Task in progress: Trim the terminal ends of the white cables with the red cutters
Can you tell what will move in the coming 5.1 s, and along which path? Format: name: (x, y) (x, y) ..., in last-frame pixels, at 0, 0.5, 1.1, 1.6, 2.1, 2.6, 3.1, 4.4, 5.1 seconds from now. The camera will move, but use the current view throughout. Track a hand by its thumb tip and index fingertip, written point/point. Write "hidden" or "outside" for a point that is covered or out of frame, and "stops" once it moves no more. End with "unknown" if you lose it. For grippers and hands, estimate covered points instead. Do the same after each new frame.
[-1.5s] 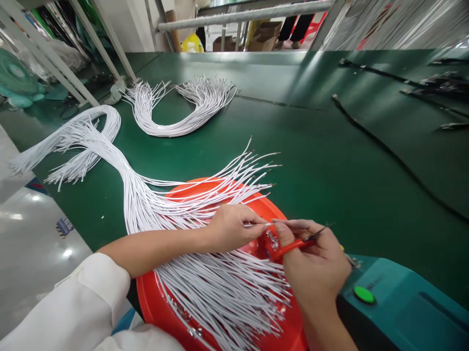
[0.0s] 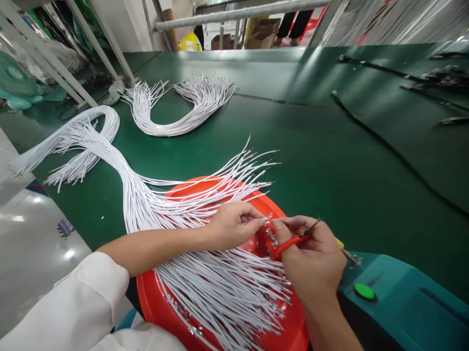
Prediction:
red-handled cutters: (295, 241) (274, 248) (271, 248) (271, 248) (272, 248) (303, 241) (293, 243) (288, 240) (299, 233)
white cable: (267, 221) (262, 215) (267, 221) (267, 222) (265, 217) (268, 222) (268, 221) (266, 222) (260, 206)
left hand: (264, 224)/(262, 225) (262, 218)/(264, 219) (264, 224)/(269, 227) (264, 224)/(269, 227) (262, 221)/(268, 223) (263, 224)/(266, 227) (264, 225)/(265, 228) (261, 222)/(264, 227) (259, 207)/(261, 208)
right hand: (274, 222)/(284, 222) (258, 233)/(262, 235) (257, 234)/(264, 239) (257, 233)/(265, 240) (257, 234)/(263, 239) (276, 221)/(286, 220) (275, 226)/(283, 228) (271, 223)/(278, 222) (282, 217)/(292, 219)

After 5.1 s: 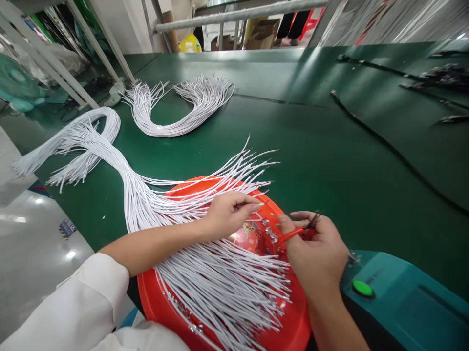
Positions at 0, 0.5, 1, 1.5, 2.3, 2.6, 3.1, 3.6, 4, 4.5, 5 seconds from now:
red-handled cutters: (299, 232) (311, 234) (320, 236) (324, 236) (339, 248) (339, 248) (378, 261) (334, 250) (322, 249) (303, 246) (273, 247)
white cable: (259, 205) (227, 175) hidden hidden hidden hidden hidden hidden hidden hidden hidden
white cable: hidden hidden hidden (266, 234) (227, 231) (244, 227) (290, 217) (279, 224) (279, 227) (271, 227) (266, 215)
left hand: (259, 206)/(261, 206) (227, 173)/(224, 169) (273, 267)/(262, 259) (261, 234)/(261, 238) (221, 240)/(216, 241) (237, 225)/(241, 226) (278, 228)/(287, 228) (267, 227)/(277, 226) (276, 231)/(279, 233) (266, 229)/(270, 232) (267, 219)/(270, 221)
right hand: (282, 216)/(291, 218) (293, 214)/(305, 213) (298, 214)/(310, 214) (302, 215)/(314, 215) (308, 219)/(323, 219) (307, 220)/(319, 220) (333, 223)/(351, 224) (304, 221)/(318, 222) (291, 224)/(304, 223) (280, 226)/(288, 224) (257, 233)/(260, 234)

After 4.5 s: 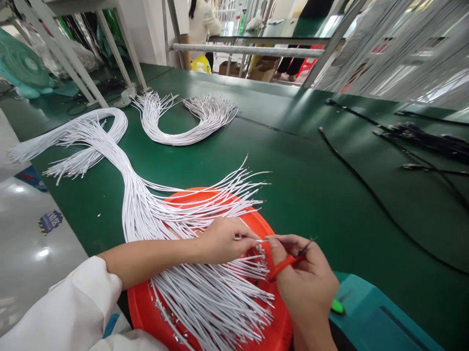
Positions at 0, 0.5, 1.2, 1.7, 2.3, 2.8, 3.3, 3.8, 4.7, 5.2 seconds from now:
red-handled cutters: (289, 261) (262, 260) (259, 260) (274, 263) (272, 255) (282, 265) (287, 262) (293, 258) (305, 254) (303, 255)
white cable: (262, 241) (258, 230) (258, 236) (255, 228) (249, 238) (262, 250) (267, 246) (264, 240) (247, 201) hidden
left hand: (257, 243)/(260, 245) (259, 232)/(261, 235) (257, 238)/(261, 241) (252, 232)/(256, 233) (246, 240)/(250, 247) (250, 252)/(255, 257) (257, 244)/(264, 246) (258, 237)/(256, 237) (246, 219)/(249, 206) (255, 250)/(258, 248)
right hand: (270, 240)/(277, 240) (248, 245)/(251, 247) (248, 246)/(251, 252) (253, 244)/(257, 243) (268, 254)/(255, 241) (259, 254)/(271, 259) (267, 246)/(275, 245) (268, 241)/(284, 242) (290, 231)/(298, 232) (287, 231)/(295, 233)

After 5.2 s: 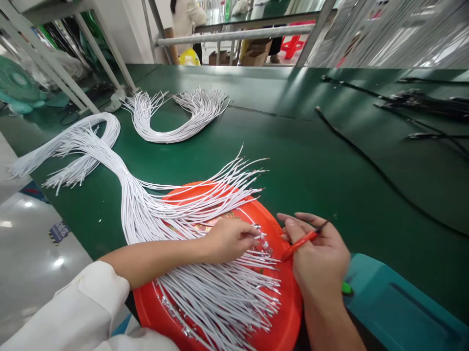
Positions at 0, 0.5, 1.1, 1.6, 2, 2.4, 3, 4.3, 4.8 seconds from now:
red-handled cutters: (305, 240) (288, 244) (291, 242) (278, 248) (262, 250) (261, 251) (283, 244) (284, 241) (277, 242)
white cable: (259, 236) (259, 228) (260, 227) (255, 224) (254, 224) (255, 225) (257, 224) (261, 227) (257, 226)
left hand: (257, 240)/(260, 238) (260, 232)/(257, 233) (257, 230)/(258, 236) (256, 223)/(254, 230) (257, 223)/(253, 233) (254, 227)/(252, 237) (254, 222)/(251, 234) (261, 232)/(257, 236) (253, 227)/(253, 229)
right hand: (286, 218)/(296, 218) (265, 224)/(276, 224) (269, 222)/(279, 224) (258, 230)/(265, 231) (249, 238)/(253, 243) (249, 238)/(254, 244) (261, 227)/(266, 226) (266, 223)/(271, 221) (258, 226)/(267, 223)

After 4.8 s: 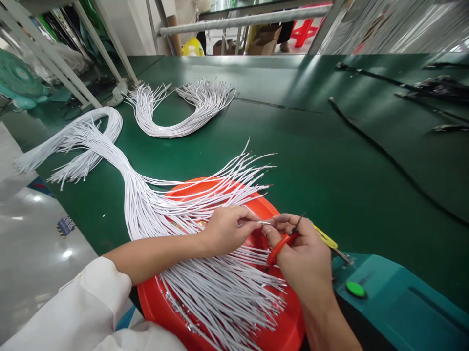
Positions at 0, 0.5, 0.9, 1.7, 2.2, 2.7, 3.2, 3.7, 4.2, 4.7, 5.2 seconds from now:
red-handled cutters: (284, 241) (281, 240) (305, 236) (320, 239) (324, 240) (317, 239) (313, 242) (300, 242) (287, 245) (301, 241) (296, 241)
white cable: (263, 223) (264, 225) (260, 213) (245, 170) hidden hidden hidden hidden hidden hidden hidden
white cable: hidden hidden hidden hidden hidden (267, 247) (273, 222) (268, 225) (264, 218) (268, 224) (267, 227)
left hand: (259, 225)/(259, 227) (261, 225)/(260, 235) (259, 216)/(257, 218) (243, 193)/(241, 172) (265, 237)/(260, 228) (264, 247)/(262, 246) (270, 225)/(269, 226) (263, 224)/(263, 234) (260, 216)/(263, 223) (271, 229)/(267, 225) (261, 229)/(264, 232)
right hand: (264, 224)/(274, 221) (268, 224)/(274, 222) (286, 218)/(295, 216) (301, 216)/(312, 215) (304, 217)/(314, 215) (297, 217)/(308, 215) (284, 220)/(296, 218) (276, 222)/(286, 221) (266, 226)/(275, 224) (277, 221)/(288, 224) (274, 221)/(286, 226)

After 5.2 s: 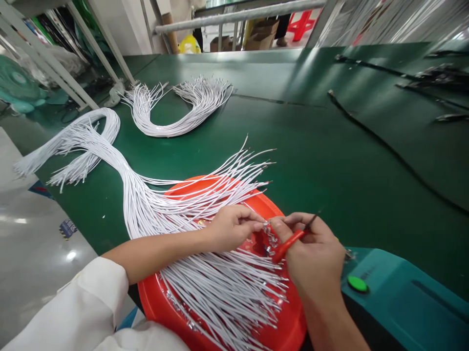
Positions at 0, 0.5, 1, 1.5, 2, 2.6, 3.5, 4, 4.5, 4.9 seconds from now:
red-handled cutters: (295, 237) (293, 241) (297, 237) (269, 244) (268, 244) (295, 236) (284, 238) (301, 234) (276, 235) (273, 231)
white cable: (266, 223) (266, 221) (267, 217) (265, 216) (264, 216) (263, 216) (268, 222) (269, 220) (258, 209) (258, 214)
left hand: (261, 225)/(264, 229) (263, 223)/(262, 225) (264, 220)/(263, 220) (272, 221)/(263, 218) (269, 221)/(263, 218) (267, 220)/(260, 220) (272, 226)/(262, 227) (272, 224)/(261, 224) (262, 214)/(260, 211) (263, 217)/(261, 218)
right hand: (273, 217)/(286, 222) (273, 221)/(282, 225) (274, 219)/(283, 223) (253, 230)/(255, 231) (253, 231)/(254, 233) (270, 218)/(282, 217) (273, 223)/(275, 222) (279, 213)/(289, 212) (263, 224)/(267, 220) (265, 228)/(266, 219)

